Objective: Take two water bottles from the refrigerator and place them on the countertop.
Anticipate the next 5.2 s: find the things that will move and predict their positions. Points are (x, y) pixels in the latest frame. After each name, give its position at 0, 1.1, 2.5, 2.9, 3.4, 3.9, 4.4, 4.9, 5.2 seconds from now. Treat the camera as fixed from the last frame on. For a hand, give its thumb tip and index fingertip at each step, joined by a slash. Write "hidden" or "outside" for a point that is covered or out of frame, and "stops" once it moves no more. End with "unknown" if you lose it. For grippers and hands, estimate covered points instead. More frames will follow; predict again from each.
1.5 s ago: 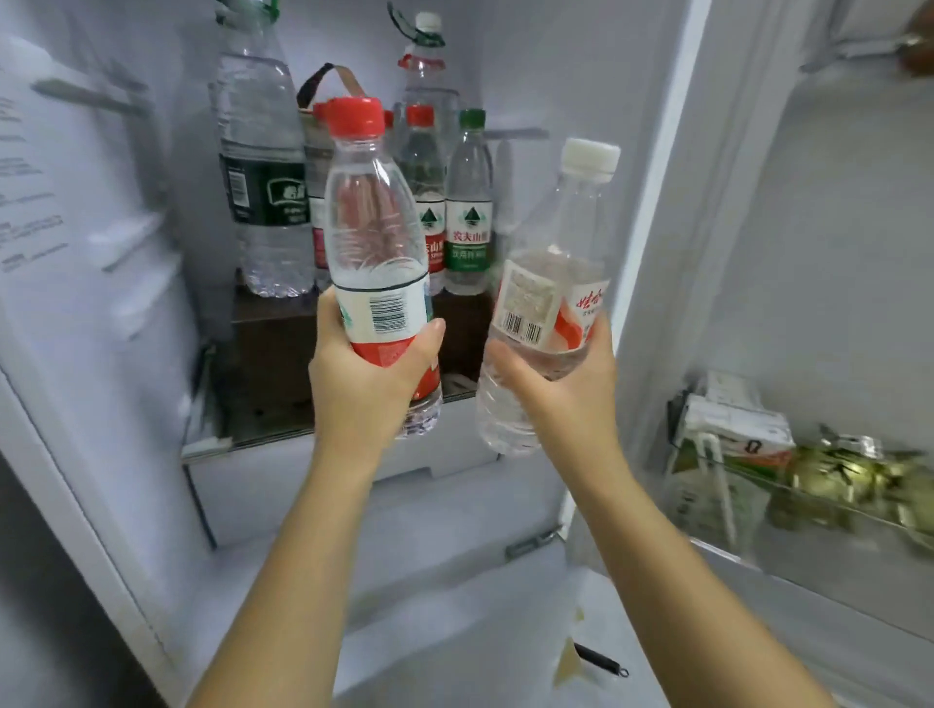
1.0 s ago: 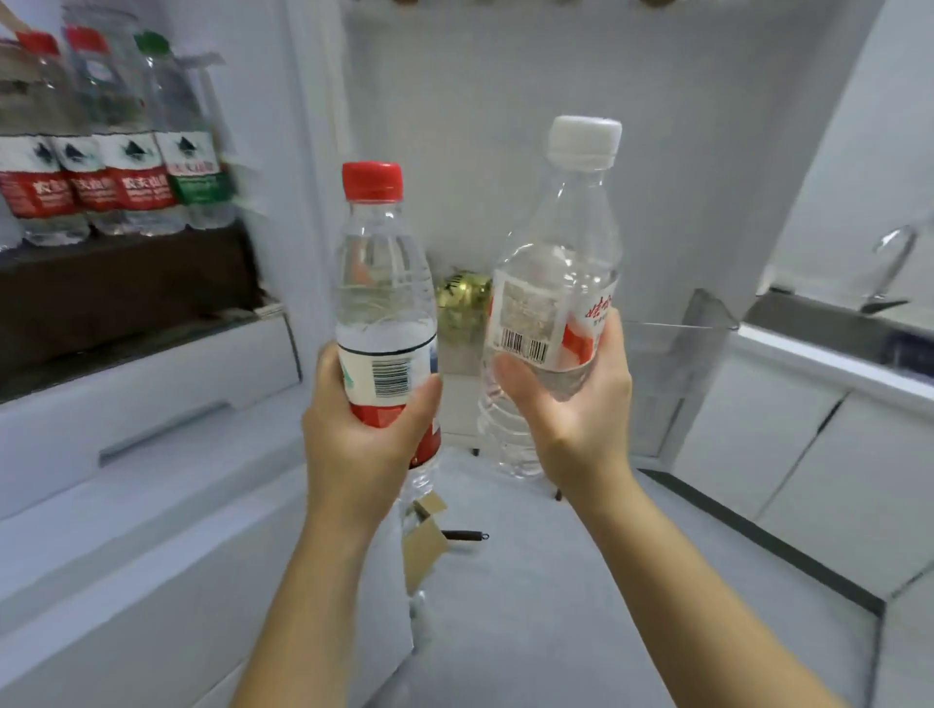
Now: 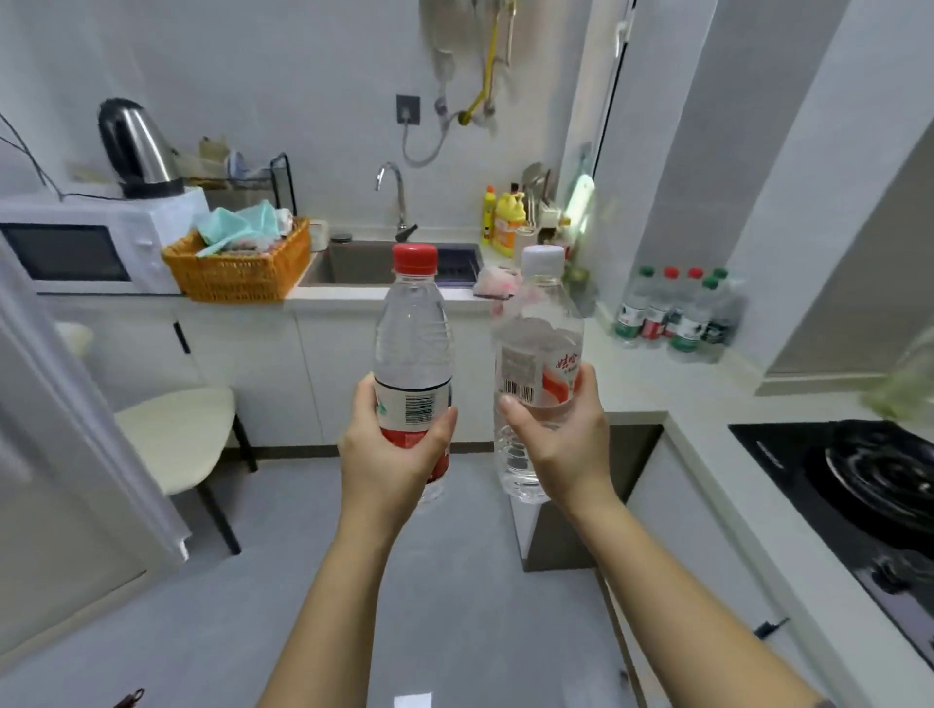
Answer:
red-capped water bottle: (413, 377) (630, 274) (625, 313) (632, 316) (648, 315) stops
white-capped water bottle with red and white label: (537, 374) (683, 287) (679, 321) (677, 318) (675, 311) (674, 315) stops
left hand: (459, 410)/(413, 377) (633, 308)/(615, 283) (627, 344)/(617, 326) (632, 349)/(622, 340) (649, 342)/(631, 340) (649, 345)/(630, 341) (656, 339)/(618, 322) (650, 348)/(620, 321) (651, 347)/(618, 319)
right hand: (499, 399)/(537, 363) (661, 306)/(684, 287) (658, 344)/(676, 333) (656, 343)/(680, 346) (657, 344)/(672, 351) (660, 349)/(667, 360) (667, 344)/(692, 354) stops

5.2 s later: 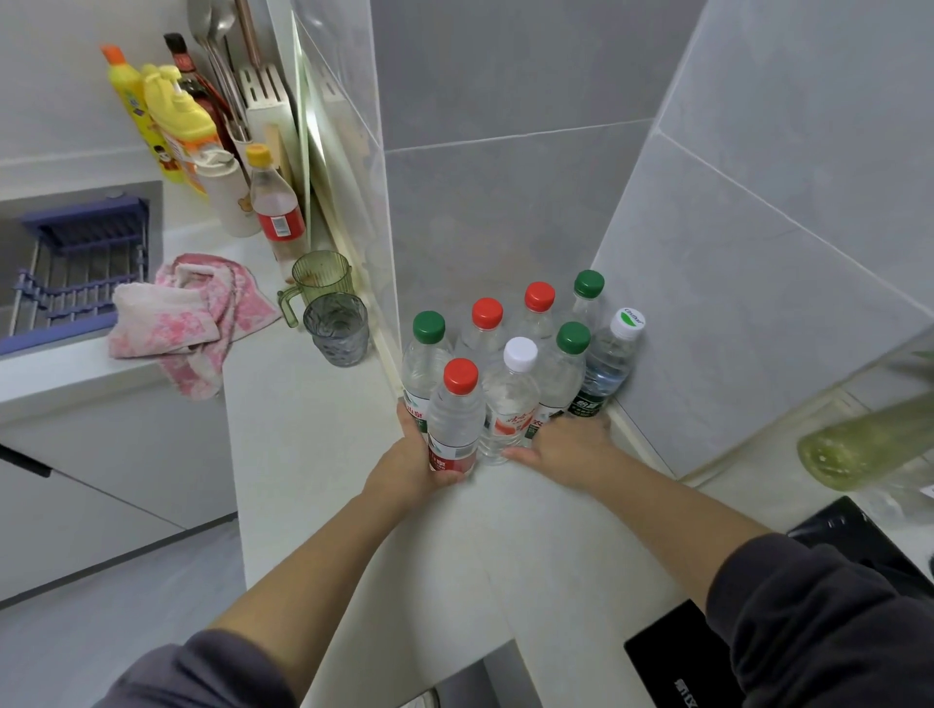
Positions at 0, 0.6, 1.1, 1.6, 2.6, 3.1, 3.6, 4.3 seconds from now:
left hand: (472, 468)/(406, 396) (473, 466)/(407, 394) (447, 493)/(383, 413) outside/(291, 615) unknown
right hand: (506, 446)/(546, 442) (506, 440)/(545, 446) (508, 474)/(537, 460) (447, 701)/(444, 562) unknown

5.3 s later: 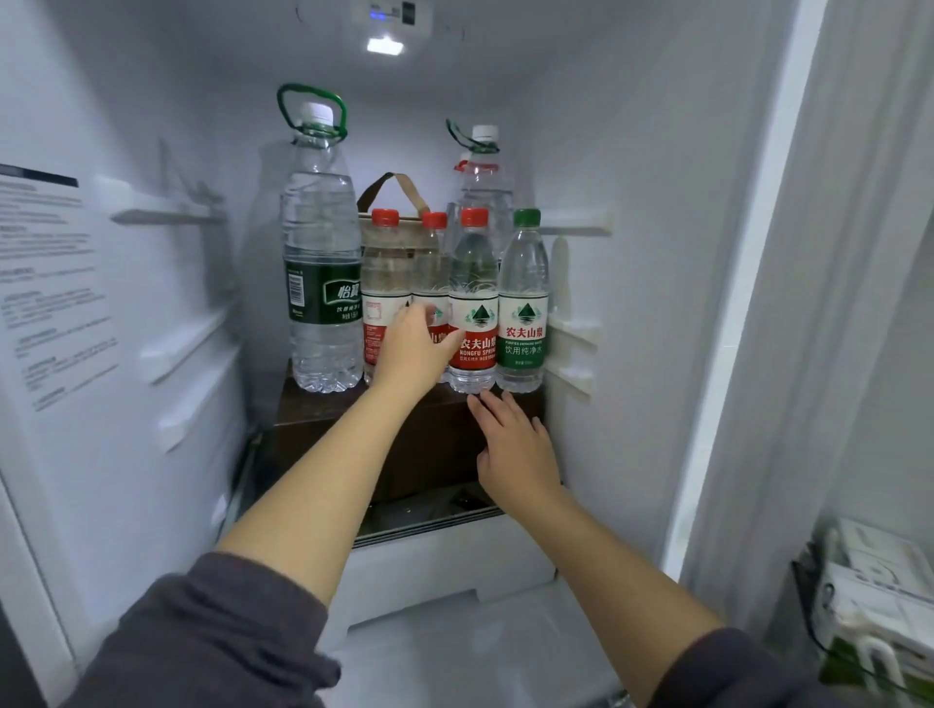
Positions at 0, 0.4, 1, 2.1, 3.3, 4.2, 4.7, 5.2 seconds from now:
red-capped water bottle: (473, 302) (473, 304) (423, 308) (392, 310) (423, 387) hidden hidden hidden
green-capped water bottle: (522, 304) (522, 304) (522, 304) (499, 307) (588, 391) hidden hidden hidden
left hand: (461, 329)/(432, 308) (499, 334)/(449, 314) (447, 340)/(404, 314) (414, 342)/(368, 322) (467, 436)/(415, 403) unknown
right hand: (487, 445)/(474, 388) (487, 452)/(473, 389) (489, 454)/(474, 389) (469, 342)/(510, 319) (533, 448)/(582, 413) unknown

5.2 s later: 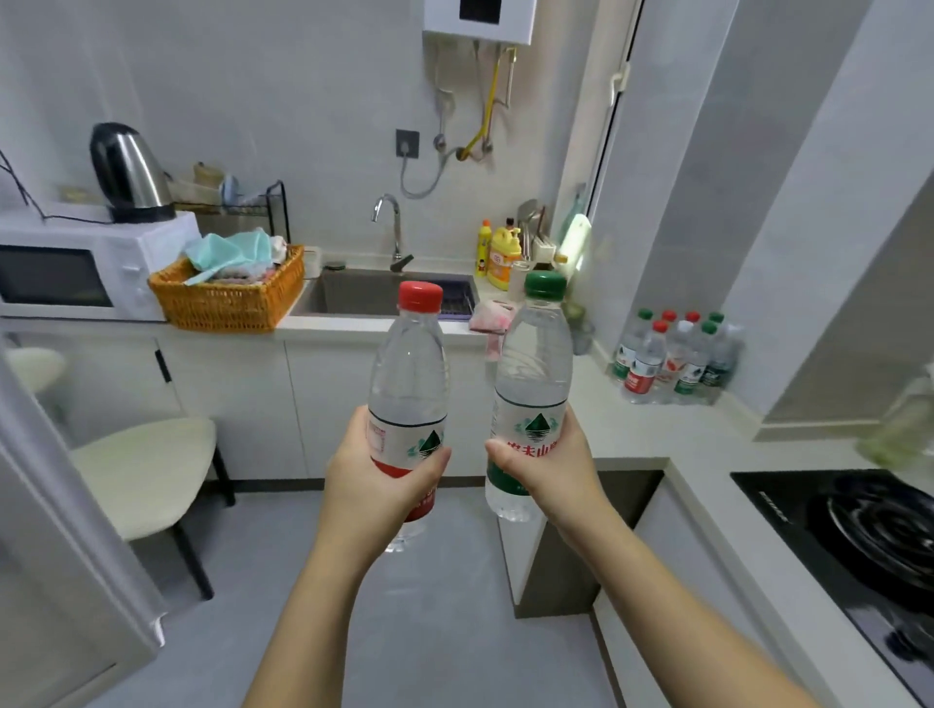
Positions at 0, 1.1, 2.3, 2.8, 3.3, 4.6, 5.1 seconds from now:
red-capped water bottle: (409, 413) (677, 350) (633, 368) (645, 354) (666, 356) (716, 368) (710, 374)
green-capped water bottle: (530, 396) (718, 357) (678, 390) (683, 380) (690, 374) (740, 368) (739, 366)
left hand: (448, 454)/(412, 417) (682, 380)/(662, 356) (637, 399)/(625, 380) (641, 379)/(636, 351) (670, 371)/(671, 353) (717, 393)/(698, 381) (710, 400)/(690, 396)
right hand: (483, 444)/(515, 393) (693, 379)/(710, 359) (658, 404)/(674, 392) (672, 379)/(684, 361) (684, 365)/(690, 354) (737, 357)/(746, 346) (737, 355)/(745, 343)

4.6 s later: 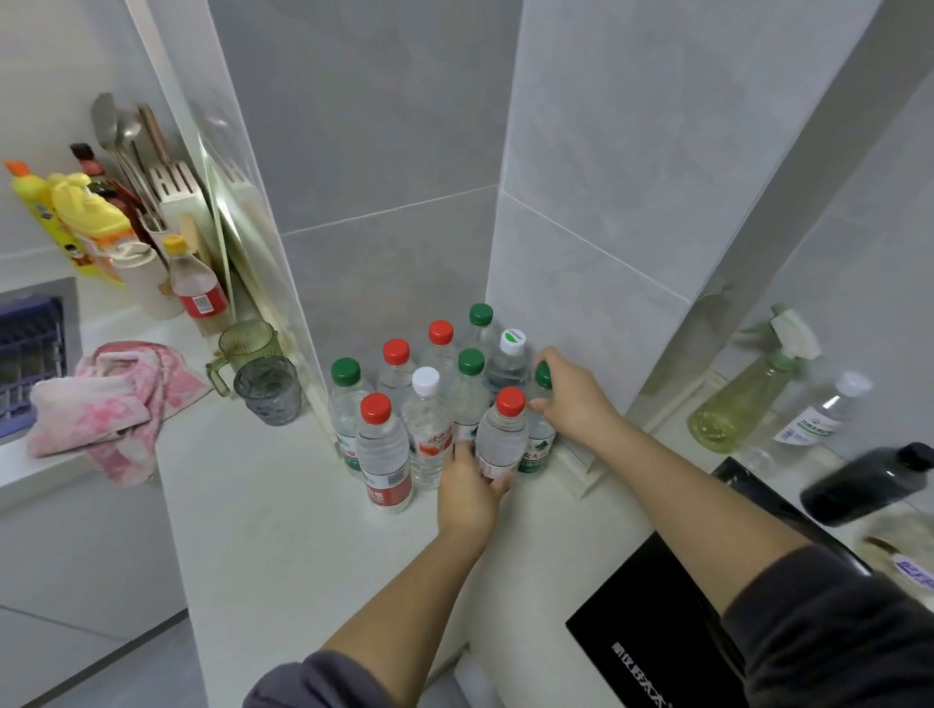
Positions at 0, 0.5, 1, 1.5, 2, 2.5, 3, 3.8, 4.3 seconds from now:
left hand: (514, 475)/(481, 450) (506, 470)/(478, 464) (504, 473)/(473, 466) (504, 475)/(474, 467) (478, 518)/(459, 481) (463, 517)/(507, 471) (425, 562)/(431, 497) outside unknown
right hand: (529, 402)/(537, 374) (528, 395)/(534, 368) (526, 396)/(531, 368) (528, 400)/(534, 370) (544, 446)/(571, 389) (543, 474)/(530, 442) (529, 519)/(521, 476) outside unknown

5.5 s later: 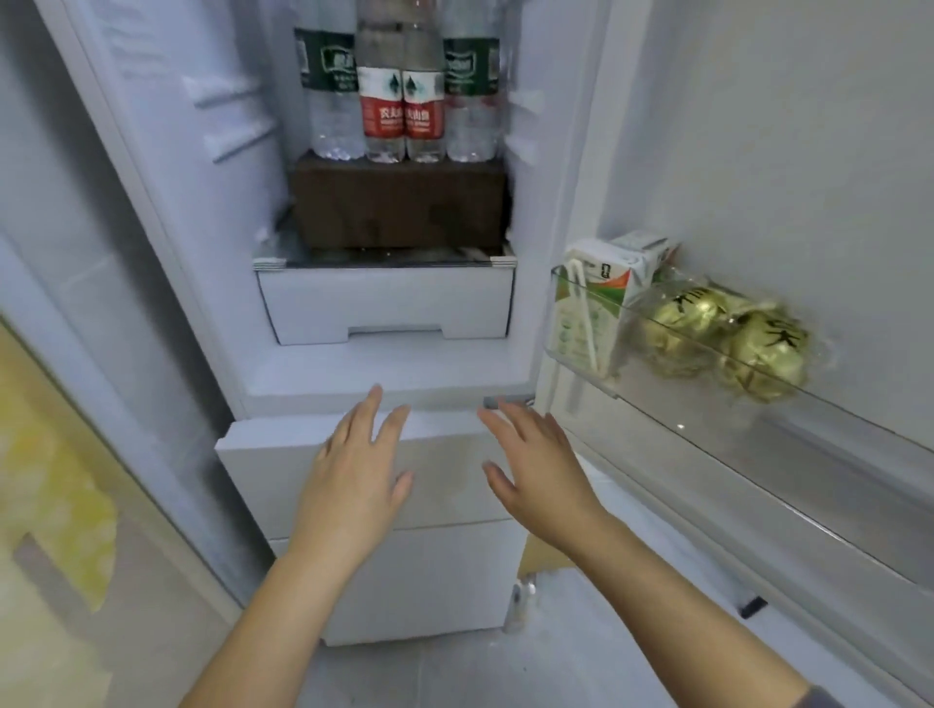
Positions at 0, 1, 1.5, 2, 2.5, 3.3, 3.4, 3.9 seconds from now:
red-capped water bottle: (382, 85) (382, 85) (391, 86) (359, 65) (354, 98) (354, 99) (351, 94) (354, 120)
red-capped water bottle: (423, 86) (423, 86) (423, 86) (423, 86) (423, 86) (426, 85) (422, 82) (431, 145)
left hand: (410, 467)/(399, 400) (376, 136)/(366, 88) outside outside outside outside outside outside
right hand: (487, 457)/(482, 404) (439, 205)/(429, 149) (443, 212)/(427, 152) (445, 211)/(426, 153) (433, 185)/(429, 158) outside outside (392, 13)/(408, 12)

